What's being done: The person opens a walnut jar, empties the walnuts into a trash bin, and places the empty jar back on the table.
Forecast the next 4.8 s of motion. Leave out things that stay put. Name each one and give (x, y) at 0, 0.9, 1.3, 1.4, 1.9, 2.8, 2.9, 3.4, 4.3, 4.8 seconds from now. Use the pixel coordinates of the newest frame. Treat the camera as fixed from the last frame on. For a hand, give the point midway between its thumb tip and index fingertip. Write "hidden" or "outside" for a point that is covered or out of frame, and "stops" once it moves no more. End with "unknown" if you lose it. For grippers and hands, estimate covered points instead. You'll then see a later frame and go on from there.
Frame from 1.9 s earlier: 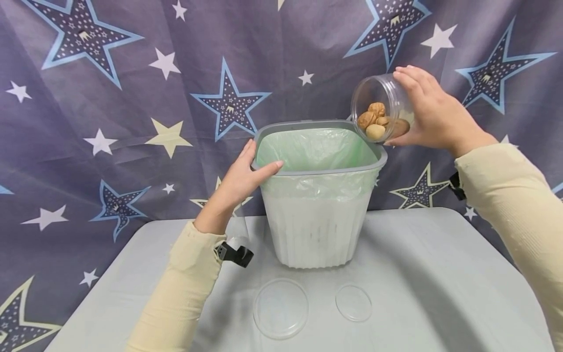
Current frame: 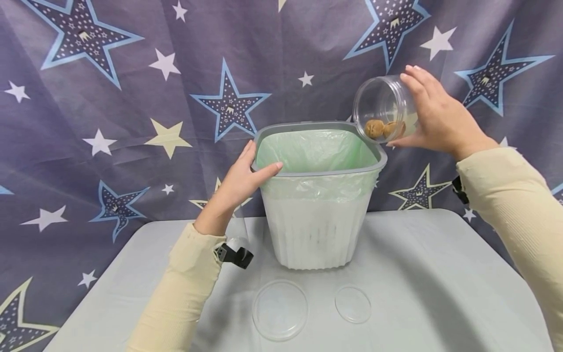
clear wide plastic jar: (386, 110) (378, 111) (378, 110) (376, 109) (374, 108) (377, 109) (377, 110) (371, 105) stops
right hand: (390, 111) (381, 115) (383, 114) (380, 114) (380, 112) (383, 114) (383, 115) (377, 113) stops

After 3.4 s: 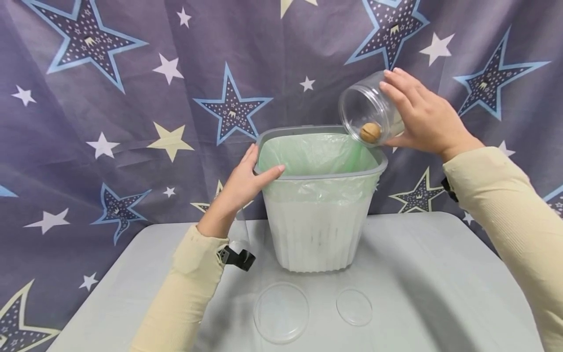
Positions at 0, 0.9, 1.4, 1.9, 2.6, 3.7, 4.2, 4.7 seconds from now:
clear wide plastic jar: (372, 110) (370, 110) (368, 111) (369, 112) (405, 113) (423, 186) (416, 222) (407, 260)
right hand: (377, 116) (374, 117) (373, 117) (373, 118) (407, 119) (424, 190) (419, 227) (410, 255)

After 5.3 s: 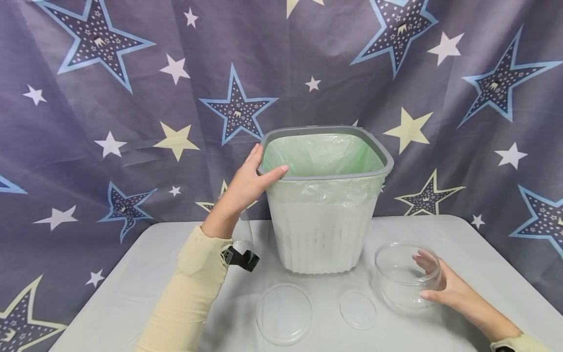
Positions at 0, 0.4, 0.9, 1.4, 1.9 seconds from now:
clear wide plastic jar: (406, 277) (408, 282) (402, 283) (395, 280) hidden

